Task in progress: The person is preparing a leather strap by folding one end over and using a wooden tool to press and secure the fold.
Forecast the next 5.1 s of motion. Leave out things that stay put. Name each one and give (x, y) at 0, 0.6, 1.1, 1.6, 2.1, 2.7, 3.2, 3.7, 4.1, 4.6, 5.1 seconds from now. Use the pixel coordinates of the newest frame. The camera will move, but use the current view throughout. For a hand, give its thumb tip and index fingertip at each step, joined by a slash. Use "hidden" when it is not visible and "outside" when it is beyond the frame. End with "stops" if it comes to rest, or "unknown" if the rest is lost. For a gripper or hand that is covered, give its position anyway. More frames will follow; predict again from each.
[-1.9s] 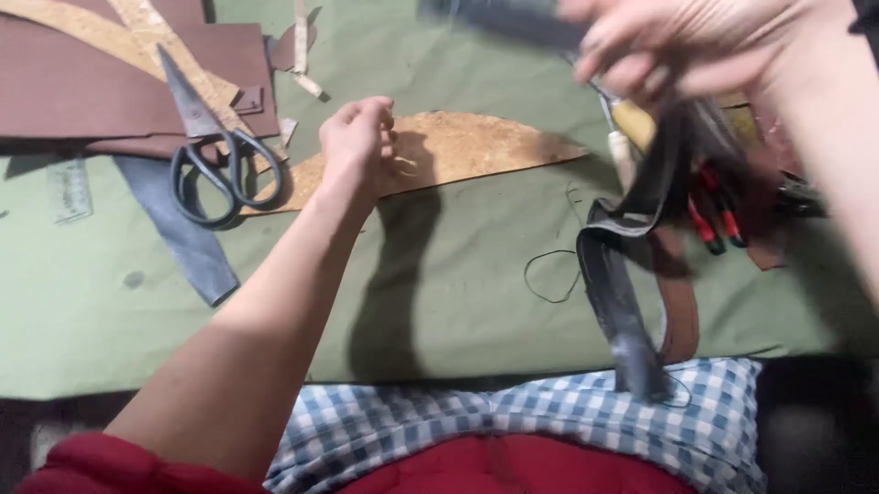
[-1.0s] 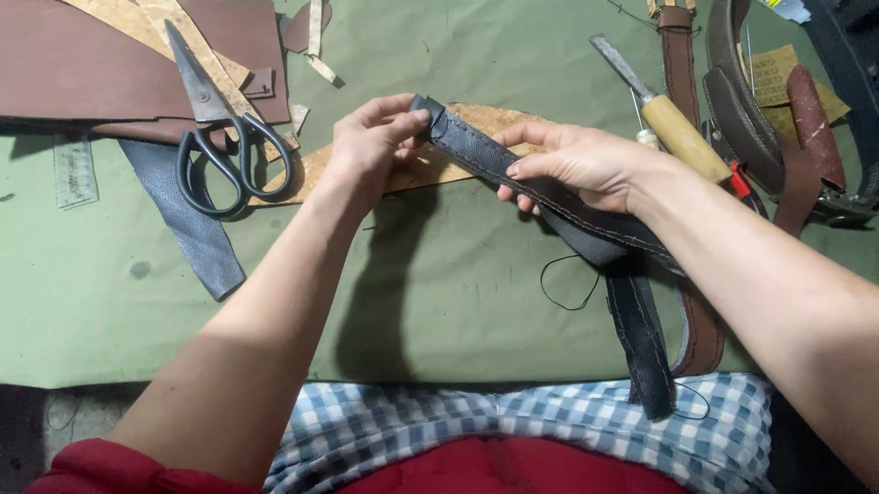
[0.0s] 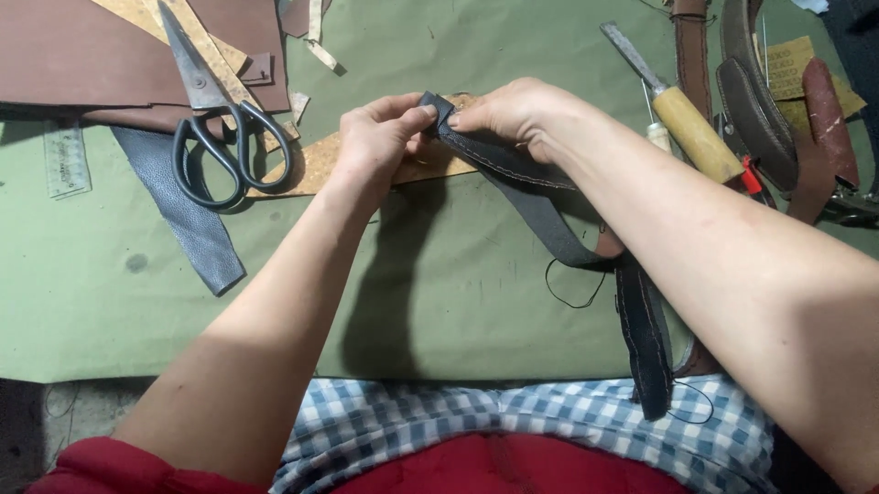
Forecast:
small black leather keeper loop: (437, 113) (436, 118) (437, 120) (437, 118) (438, 130) (436, 130) (438, 120) (438, 118) (438, 113) stops
left hand: (432, 109)/(425, 101) (442, 129)/(444, 99) (439, 127)/(441, 105) (446, 142)/(452, 96) (451, 164)/(460, 119) (446, 163)/(458, 117) (431, 124)/(425, 117) (429, 141)/(421, 119) (417, 114)/(419, 115) (433, 125)/(431, 132) (418, 122)/(425, 124)
right hand: (445, 124)/(457, 126) (450, 133)/(457, 133) (448, 132)/(456, 132) (456, 132)/(460, 134) (456, 138)/(464, 139) (456, 139)/(462, 138) (455, 134)/(460, 135) (454, 130)/(461, 135) (455, 126)/(459, 129) (455, 124)/(459, 128) (457, 119)/(451, 130)

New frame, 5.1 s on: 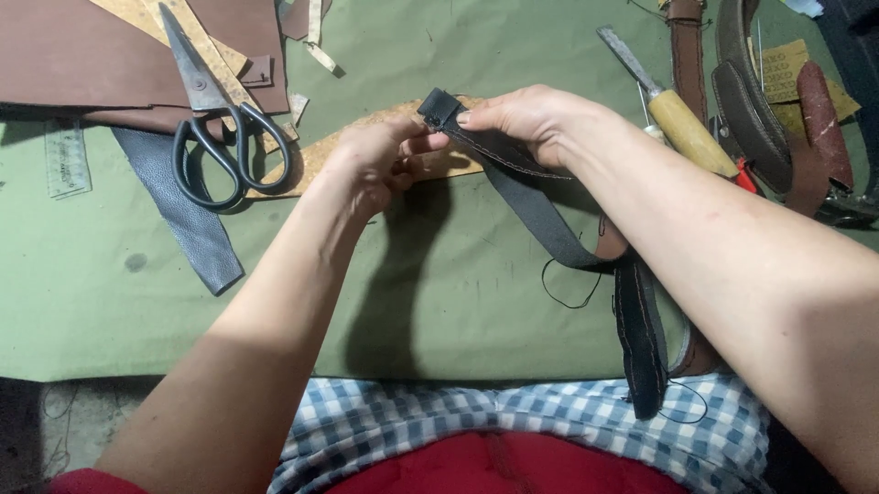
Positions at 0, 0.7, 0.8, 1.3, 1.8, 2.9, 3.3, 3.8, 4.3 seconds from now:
long black stitched leather strap: (516, 184) (583, 213) (584, 212) (528, 183) (534, 199) (539, 193) (538, 190) stops
small black leather keeper loop: (439, 108) (546, 18) (546, 23) (477, 40) (446, 85) (437, 112) (406, 105) (414, 103) (423, 90)
left hand: (418, 124)/(425, 126) (494, 63)/(502, 64) (491, 68)/(497, 70) (433, 48)/(441, 79) (449, 102)/(443, 82) (446, 104)/(444, 100) (389, 82)/(409, 84) (403, 112)/(407, 78) (420, 103)/(416, 80)
right hand: (457, 122)/(450, 132) (536, 54)/(539, 60) (537, 62)/(540, 64) (507, 59)/(504, 81) (463, 101)/(472, 111) (466, 126)/(485, 128) (468, 119)/(481, 126) (469, 113)/(477, 118) (459, 126)/(459, 134)

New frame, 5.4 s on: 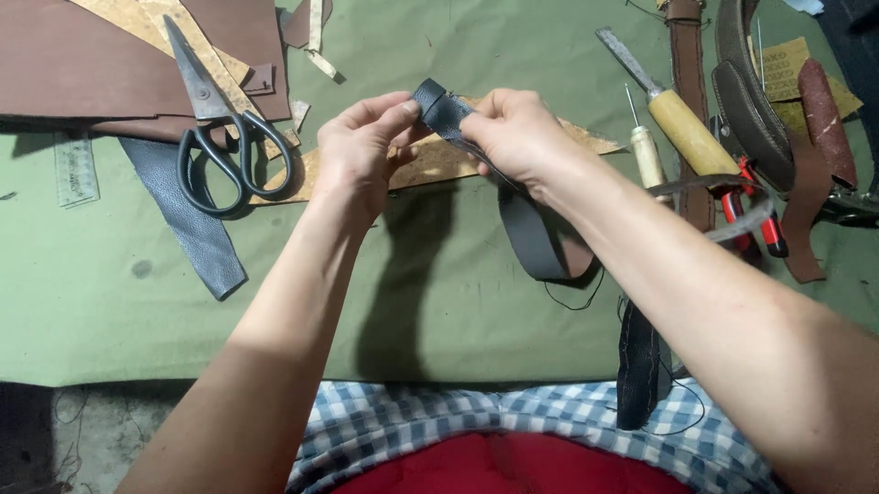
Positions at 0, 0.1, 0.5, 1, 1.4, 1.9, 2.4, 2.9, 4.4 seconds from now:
long black stitched leather strap: (522, 206) (519, 206) (516, 203) (515, 207) (524, 207) (524, 203) (516, 197) (508, 200) (494, 211)
small black leather keeper loop: (429, 96) (427, 96) (420, 99) (427, 99) (430, 93) (415, 139) stops
left hand: (417, 105)/(410, 101) (425, 110)/(412, 102) (423, 118)/(407, 103) (428, 118)/(415, 100) (431, 106)/(416, 93) (409, 96)/(406, 88) (453, 92)/(448, 96) (475, 104)/(452, 80) (452, 46)/(452, 57)
right hand: (462, 127)/(471, 129) (465, 124)/(472, 129) (454, 116)/(459, 133) (468, 107)/(445, 117) (463, 119)/(463, 130) (478, 88)/(474, 95) (479, 73)/(479, 44) (484, 83)/(473, 43) (479, 48)/(477, 40)

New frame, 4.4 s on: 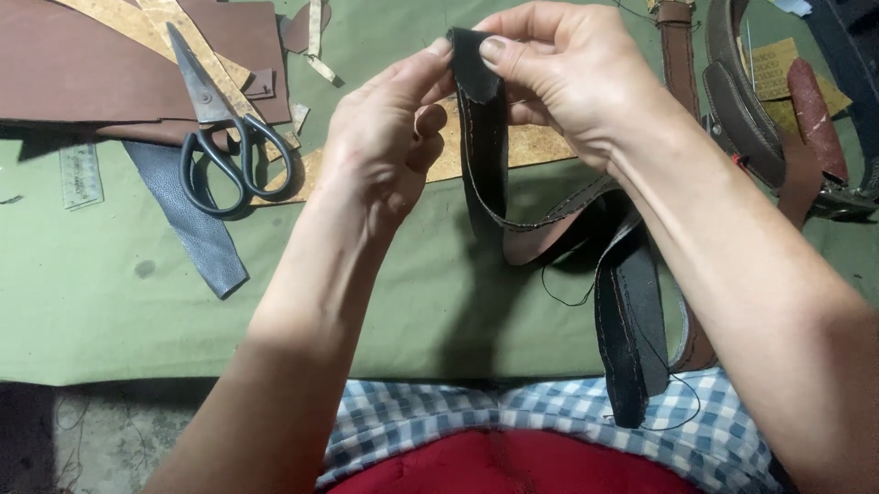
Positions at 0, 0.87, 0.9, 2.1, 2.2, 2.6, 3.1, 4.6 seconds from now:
long black stitched leather strap: (492, 206) (501, 190) (502, 190) (542, 208) (541, 207) (535, 196) (531, 184) (524, 188)
left hand: (449, 45)/(450, 56) outside/(457, 5) outside/(450, 10) (442, 35)/(447, 39) (443, 38)/(448, 53) (451, 51)/(433, 74) (462, 74)/(467, 80) (467, 33)/(472, 55)
right hand: (475, 48)/(474, 41) outside (471, 14)/(486, 11) (459, 81)/(480, 7) (461, 81)/(471, 15) (460, 86)/(459, 27) (482, 68)/(486, 54) (492, 41)/outside

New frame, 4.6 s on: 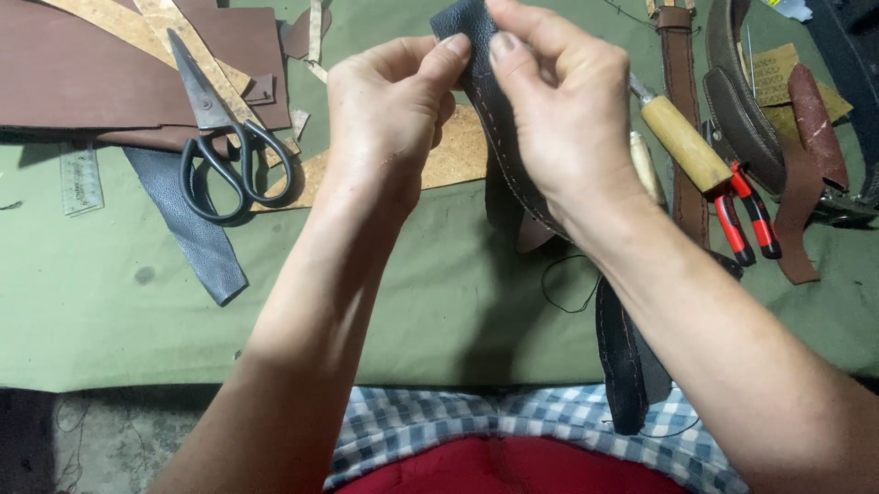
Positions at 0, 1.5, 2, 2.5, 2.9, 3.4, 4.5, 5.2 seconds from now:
long black stitched leather strap: (522, 192) (465, 211) (483, 211) (499, 211) (499, 212) (468, 209) (459, 221) (455, 223)
left hand: (465, 38)/(470, 59) outside outside/(397, 35) (501, 4)/(462, 34) (501, 22)/(490, 50) (482, 14)/(484, 33) (459, 42)/(461, 76) (447, 61)/(448, 84)

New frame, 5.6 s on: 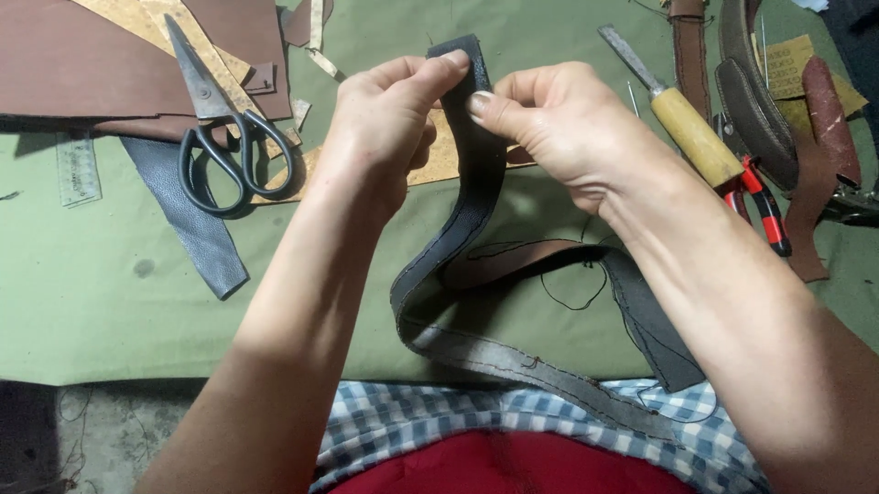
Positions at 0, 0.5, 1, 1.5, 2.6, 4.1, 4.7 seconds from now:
long black stitched leather strap: (464, 222) (457, 227) (453, 228) (458, 226) (511, 224) (484, 247) (490, 248)
small black leather keeper loop: hidden hidden hidden hidden (408, 135) (449, 92) (466, 75)
left hand: (457, 54)/(444, 91) (446, 56)/(436, 99) (453, 63)/(432, 111) (442, 73)/(440, 99) (350, 132)/(354, 122) (432, 102)/(447, 98) (455, 89)/(465, 63)
right hand: (466, 99)/(483, 125) (465, 105)/(463, 119) (466, 102)/(473, 96) (467, 94)/(475, 101) (601, 23)/(610, 30) (489, 108)/(498, 120) (494, 107)/(507, 120)

